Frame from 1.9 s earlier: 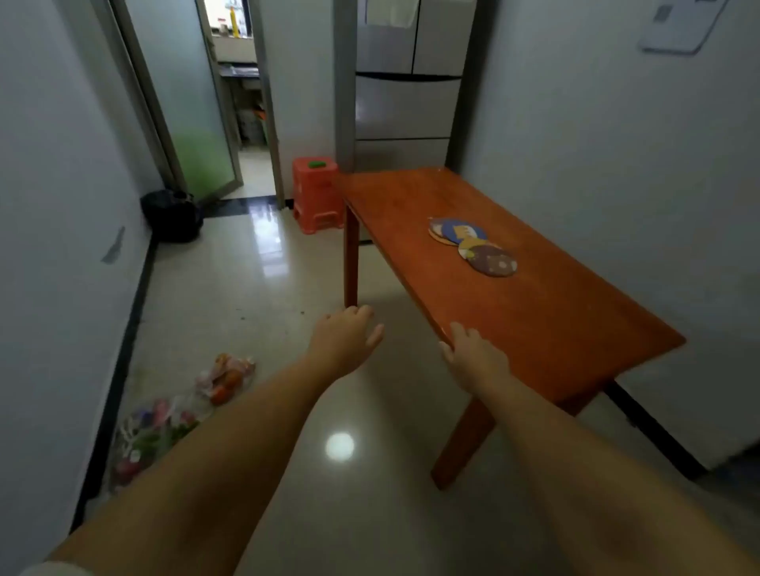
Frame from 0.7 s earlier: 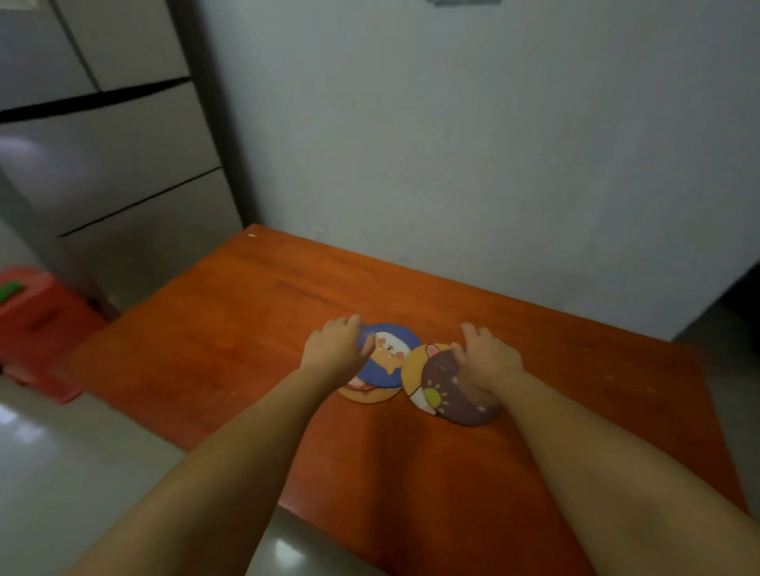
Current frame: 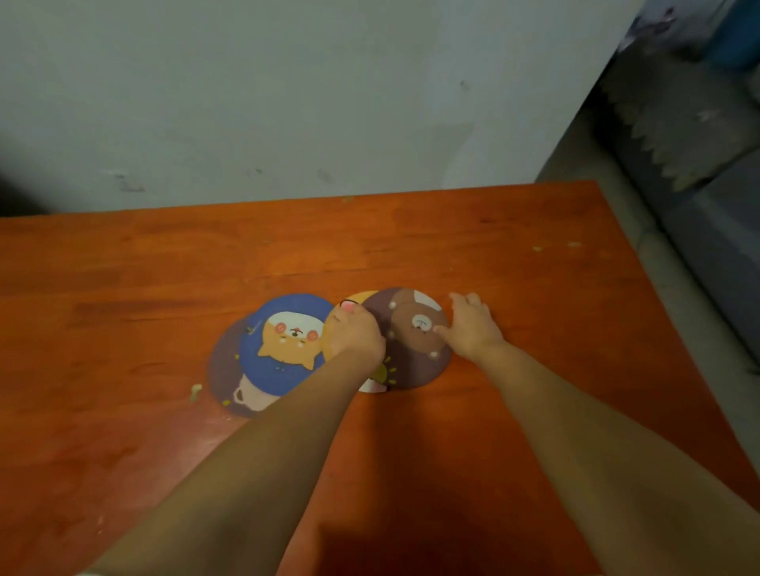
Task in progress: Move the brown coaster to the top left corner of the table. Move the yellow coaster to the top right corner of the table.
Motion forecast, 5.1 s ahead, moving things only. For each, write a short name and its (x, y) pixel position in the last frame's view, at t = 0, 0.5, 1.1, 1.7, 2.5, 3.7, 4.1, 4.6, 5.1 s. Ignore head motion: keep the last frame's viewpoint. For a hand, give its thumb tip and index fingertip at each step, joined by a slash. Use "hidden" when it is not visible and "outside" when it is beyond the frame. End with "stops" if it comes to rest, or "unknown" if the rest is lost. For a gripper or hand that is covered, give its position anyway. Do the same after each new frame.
brown bear coaster: (406, 338) (410, 342) (301, 325) (141, 295) (159, 263) (152, 259) stops
yellow rabbit coaster: (362, 302) (362, 302) (362, 302) (362, 302) (362, 302) (362, 302) (374, 350) (390, 324) (416, 236)
left hand: (379, 335)/(352, 314) (359, 331)/(366, 326) (239, 330)/(232, 314) (84, 294)/(65, 297) (118, 255)/(101, 243) (338, 342)/(327, 332) (322, 347)/(330, 350) (343, 303)/(335, 310) (373, 224)/(369, 227)
right hand: (435, 325)/(451, 294) (438, 325)/(436, 311) (337, 286)/(335, 283) (182, 257)/(180, 255) (192, 238)/(200, 222) (407, 324)/(419, 300) (412, 327)/(425, 312) (437, 295)/(434, 296) (455, 214)/(453, 211)

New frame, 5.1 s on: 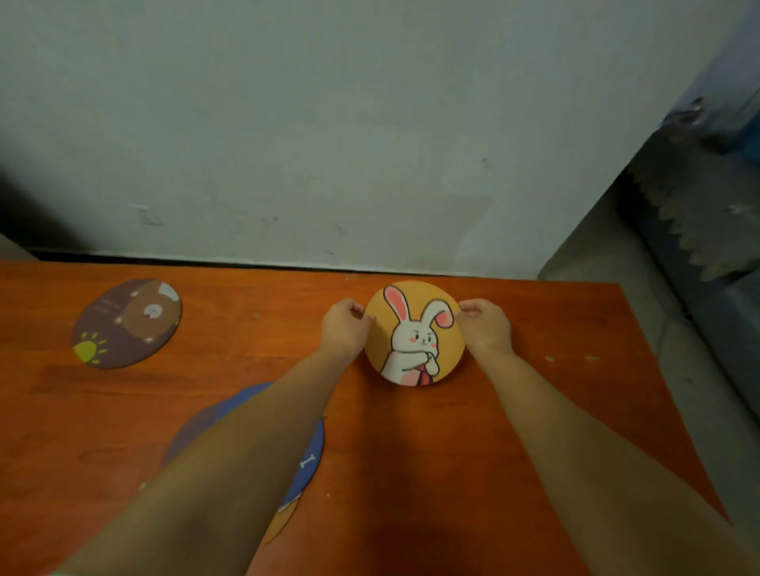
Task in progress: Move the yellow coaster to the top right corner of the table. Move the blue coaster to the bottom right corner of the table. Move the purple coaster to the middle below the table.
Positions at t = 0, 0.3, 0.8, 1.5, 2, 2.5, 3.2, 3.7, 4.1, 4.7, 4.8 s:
yellow rabbit coaster: (414, 334) (406, 321) stops
blue dog coaster: (279, 445) (279, 445) (279, 445) (272, 440) (266, 449) (353, 441) (596, 505) stops
purple balloon bear coaster: (184, 437) (184, 437) (184, 437) (184, 437) (184, 437) (184, 437) (184, 437) (184, 437) (184, 437) (231, 465) (231, 465)
left hand: (369, 314)/(365, 317) (362, 305)/(359, 304) (317, 328)/(307, 317) (198, 445)/(200, 432) (204, 451)/(201, 463) (297, 418)/(285, 432) (528, 472)/(538, 480) (529, 474)/(513, 466) (368, 440)/(368, 459) (166, 457)/(173, 446) (172, 454)/(176, 440)
right hand: (460, 312)/(458, 306) (448, 303)/(445, 297) (428, 328)/(431, 314) (309, 434)/(327, 409) (315, 426)/(307, 434) (414, 431)/(413, 432) (657, 499)/(649, 498) (665, 494)/(662, 478) (502, 425)/(503, 401) (292, 447)/(296, 442) (288, 449)/(290, 453)

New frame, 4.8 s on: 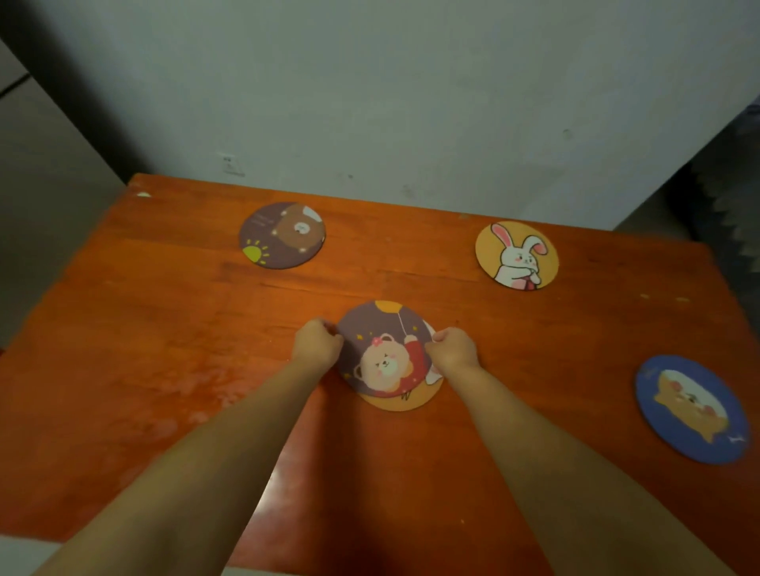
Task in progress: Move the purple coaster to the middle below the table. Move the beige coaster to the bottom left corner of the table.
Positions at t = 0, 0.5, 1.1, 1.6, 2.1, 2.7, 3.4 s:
purple balloon bear coaster: (382, 349) (411, 347) (559, 504) (538, 515) stops
beige Meow cat coaster: (404, 400) (404, 400) (404, 400) (404, 400) (404, 400) (392, 362) (212, 468)
left hand: (335, 336)/(330, 330) (367, 330)/(360, 334) (501, 475)/(497, 486) (481, 466)/(464, 446) (349, 349)/(344, 346) (348, 349)/(348, 349) (166, 436)/(156, 448)
right hand: (428, 342)/(426, 347) (458, 333)/(462, 338) (600, 476)/(611, 486) (594, 474)/(600, 456) (452, 354)/(455, 346) (435, 340)/(432, 342) (273, 422)/(276, 428)

